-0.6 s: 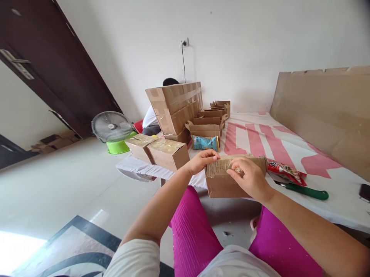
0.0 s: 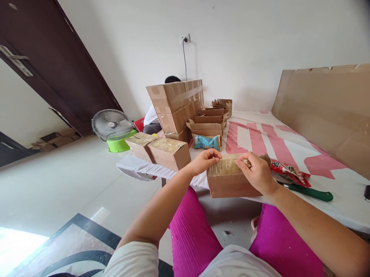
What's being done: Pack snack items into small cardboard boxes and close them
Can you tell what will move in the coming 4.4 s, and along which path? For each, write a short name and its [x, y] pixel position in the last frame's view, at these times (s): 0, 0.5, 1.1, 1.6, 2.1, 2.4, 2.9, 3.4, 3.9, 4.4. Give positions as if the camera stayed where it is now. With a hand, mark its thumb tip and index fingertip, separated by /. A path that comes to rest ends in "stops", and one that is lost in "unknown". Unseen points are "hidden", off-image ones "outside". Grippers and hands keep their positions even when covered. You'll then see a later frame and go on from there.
crumpled tape scrap: [247, 163] [250, 165] [253, 167] [253, 175] [253, 183] [249, 206] [242, 205] [244, 209] [256, 218] hidden
left hand: [223, 161]/[220, 159] [226, 162]/[224, 160] [225, 160]/[223, 159] [225, 161]/[223, 160] [227, 172]/[230, 170] [240, 204]/[240, 201] [243, 208]/[231, 200] [249, 212]/[238, 209] [253, 217]/[247, 216] [245, 200]/[245, 199]
right hand: [238, 159]/[240, 161] [246, 157]/[251, 162] [241, 166]/[247, 167] [224, 173]/[227, 172] [245, 182]/[243, 179] [249, 215]/[239, 208] [246, 206]/[236, 206] [242, 204]/[245, 213] [251, 192]/[251, 196] [255, 174]/[250, 170]

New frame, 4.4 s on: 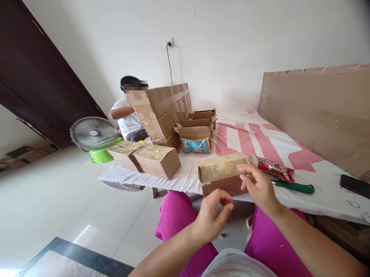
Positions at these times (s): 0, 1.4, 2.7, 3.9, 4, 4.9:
left hand: [232, 203]/[233, 203] [222, 165]/[224, 164] [208, 190]/[212, 187] [210, 193]/[206, 189] [210, 195]/[205, 189] [203, 181]/[200, 179]
right hand: [241, 176]/[237, 172] [235, 167]/[227, 158] [249, 195]/[243, 190] [233, 174]/[222, 174] [236, 176]/[224, 174] [246, 157]/[243, 152]

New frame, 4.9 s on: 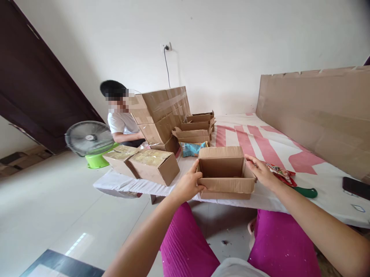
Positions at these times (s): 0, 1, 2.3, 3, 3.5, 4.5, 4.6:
small taped cardboard box: [224, 174] [201, 161] [201, 161] [201, 161] [196, 147] [198, 134] [198, 133]
red snack packet: [282, 175] [271, 171] [259, 182] [198, 173] [200, 169] [199, 151] [200, 150]
left hand: [203, 187]/[200, 185] [251, 177]/[247, 168] [254, 185]/[242, 174] [189, 174]/[178, 169] [199, 169]/[188, 161] [201, 152]/[193, 147] [201, 150]/[193, 145]
right hand: [246, 161]/[243, 156] [281, 169]/[286, 182] [267, 191]/[263, 185] [236, 187]/[232, 184] [236, 187]/[233, 188] [244, 192]/[234, 185] [244, 190]/[234, 185]

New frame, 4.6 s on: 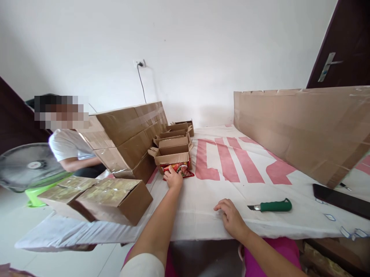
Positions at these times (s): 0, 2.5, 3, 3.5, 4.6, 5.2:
taped cardboard box with purple item inside: [115, 200] hidden [127, 196] [182, 193] [220, 188] [218, 187]
small taped cardboard box: [66, 197] [66, 197] [66, 197] [66, 197] [80, 209] [123, 208]
right hand: [226, 217]/[215, 212] [165, 216]/[176, 188] [145, 220]/[161, 185] [195, 212]/[203, 184] [234, 210]/[239, 201] [234, 210]/[238, 201]

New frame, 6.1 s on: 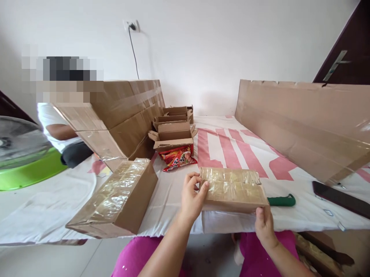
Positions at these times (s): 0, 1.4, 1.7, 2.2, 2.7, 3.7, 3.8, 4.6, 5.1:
taped cardboard box with purple item inside: [232, 190] [234, 197] [234, 197] [234, 197] [234, 197] [237, 200] [237, 200] [239, 199] [239, 197]
green utility knife: [279, 201] [233, 182] [224, 185] [232, 183] [230, 184] [237, 181] [233, 183] [267, 194] [283, 195]
left hand: [206, 182]/[205, 184] [203, 193]/[203, 198] [203, 193]/[203, 198] [202, 193]/[203, 197] [202, 194]/[203, 198] [204, 197]/[205, 201] [203, 197]/[205, 201] [205, 198]/[207, 200] [213, 217]/[221, 214]
right hand: [259, 207]/[255, 201] [238, 180]/[226, 173] [226, 182]/[215, 179] [240, 180]/[222, 179] [233, 180]/[218, 178] [241, 179]/[226, 177] [234, 180]/[221, 178] [274, 189]/[256, 189] [282, 190]/[279, 188]

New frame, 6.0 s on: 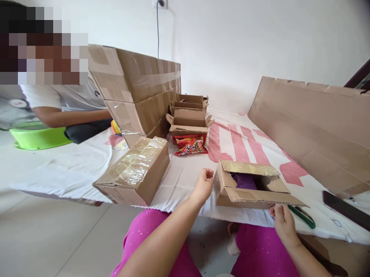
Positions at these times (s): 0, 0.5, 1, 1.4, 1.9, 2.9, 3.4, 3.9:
small white label: hidden hidden [215, 176] [215, 177] [214, 177] [342, 220] [354, 237] hidden
left hand: [213, 180]/[213, 174] [215, 185]/[217, 174] [216, 179]/[213, 172] [218, 178]/[213, 173] [216, 176]/[211, 176] [247, 233]/[252, 241] [248, 232]/[254, 240] [215, 189]/[218, 182]
right hand: [278, 203]/[274, 212] [274, 204]/[272, 211] [273, 205]/[272, 211] [273, 205]/[271, 209] [273, 205]/[272, 207] [339, 215]/[333, 223] [350, 229]/[350, 239] outside/[363, 216]

